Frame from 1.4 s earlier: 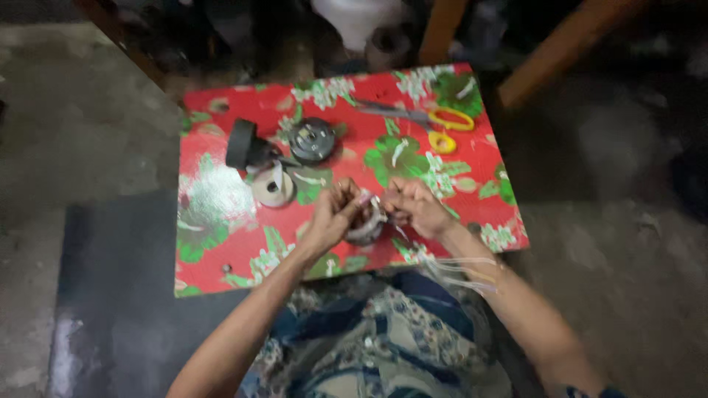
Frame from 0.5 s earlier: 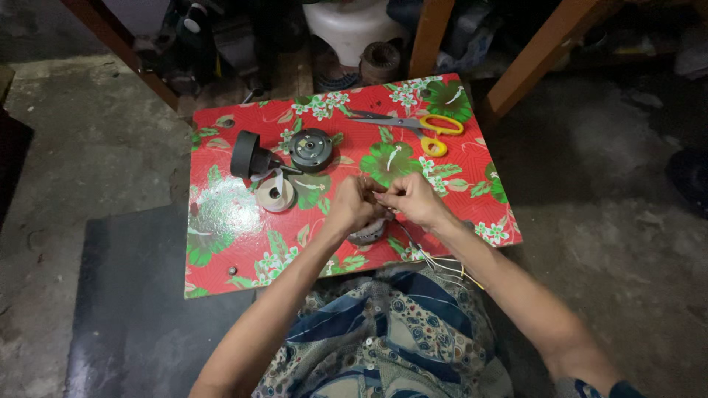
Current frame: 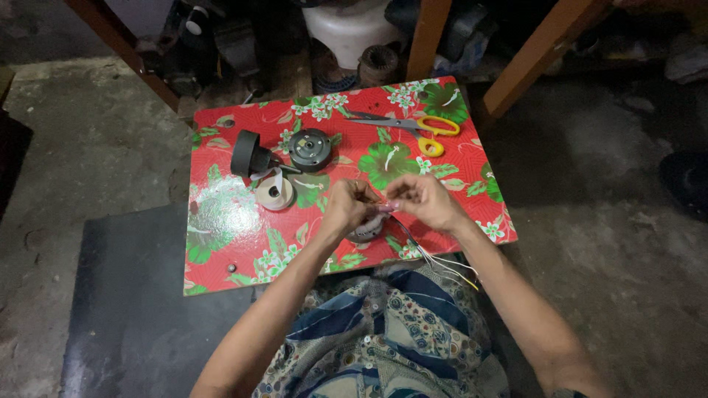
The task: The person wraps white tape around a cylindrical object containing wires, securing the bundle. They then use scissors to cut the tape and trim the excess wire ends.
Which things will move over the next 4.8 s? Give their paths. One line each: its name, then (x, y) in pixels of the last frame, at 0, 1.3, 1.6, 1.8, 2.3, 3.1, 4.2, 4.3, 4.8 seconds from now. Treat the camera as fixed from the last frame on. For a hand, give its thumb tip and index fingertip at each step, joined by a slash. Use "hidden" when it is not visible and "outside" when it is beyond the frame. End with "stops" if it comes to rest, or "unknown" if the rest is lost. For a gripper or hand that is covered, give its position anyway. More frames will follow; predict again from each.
tape-wrapped motor stator with wires: (367, 224) (371, 217) (372, 216) (374, 217) (370, 216) (370, 214) (371, 211) (372, 211) (377, 207)
left hand: (384, 208)/(374, 205) (380, 208)/(382, 201) (375, 206)/(377, 200) (375, 204)/(375, 201) (376, 208)/(376, 201) (363, 186)/(358, 184) (380, 180)/(370, 183) (381, 180)/(373, 184) (372, 181)/(369, 186)
right hand: (393, 199)/(387, 190) (386, 197)/(387, 197) (386, 197)/(384, 193) (388, 201)/(392, 192) (386, 207)/(393, 190) (380, 185)/(381, 175) (391, 190)/(395, 181) (392, 190)/(394, 180) (401, 186)/(404, 180)

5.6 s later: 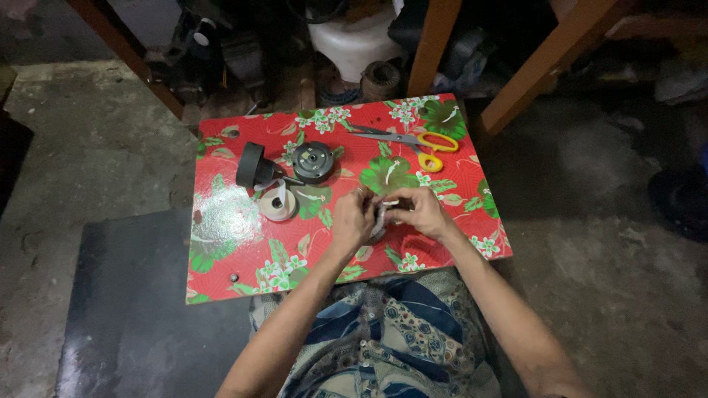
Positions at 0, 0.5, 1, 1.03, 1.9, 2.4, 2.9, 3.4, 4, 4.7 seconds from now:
tape-wrapped motor stator with wires: (375, 221) (377, 217) (376, 210) (377, 212) (381, 215) (381, 209) (368, 211) (363, 210) (339, 211) (339, 202)
yellow-handled scissors: (409, 139) (409, 139) (409, 139) (409, 139) (409, 139) (409, 139) (409, 139) (409, 139) (409, 139) (381, 179)
left hand: (374, 199)/(372, 196) (377, 197)/(370, 201) (374, 196)/(367, 201) (375, 197)/(368, 201) (380, 190)/(382, 197) (381, 189)/(383, 198) (394, 232)/(351, 189) (376, 231)/(344, 169) (326, 218)/(329, 176) (332, 216)/(339, 182)
right hand: (387, 214)/(381, 202) (385, 189)/(391, 200) (386, 191)/(393, 200) (385, 192)/(393, 200) (393, 195)/(391, 198) (390, 194)/(395, 197) (401, 175)/(394, 182) (406, 173)/(380, 201) (412, 176)/(413, 178) (392, 209)/(406, 186)

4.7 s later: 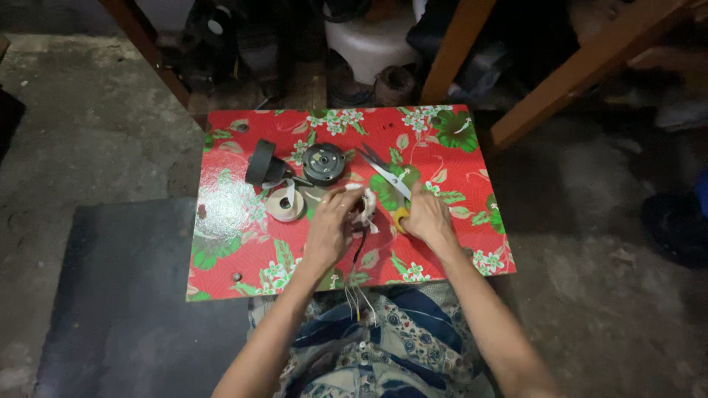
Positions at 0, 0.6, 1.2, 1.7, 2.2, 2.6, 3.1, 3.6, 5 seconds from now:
yellow-handled scissors: (400, 188) (438, 222) (460, 239) (461, 243) (437, 237) (409, 242) (404, 240) stops
left hand: (349, 223)/(361, 189) (364, 214)/(366, 205) stops
right hand: (404, 216)/(420, 194) (456, 258)/(449, 227) (478, 261)/(469, 221) (480, 263)/(470, 225) (459, 259)/(454, 220) (429, 257)/(428, 222) (425, 259)/(428, 229) (424, 261)/(428, 231) (417, 263)/(427, 237)

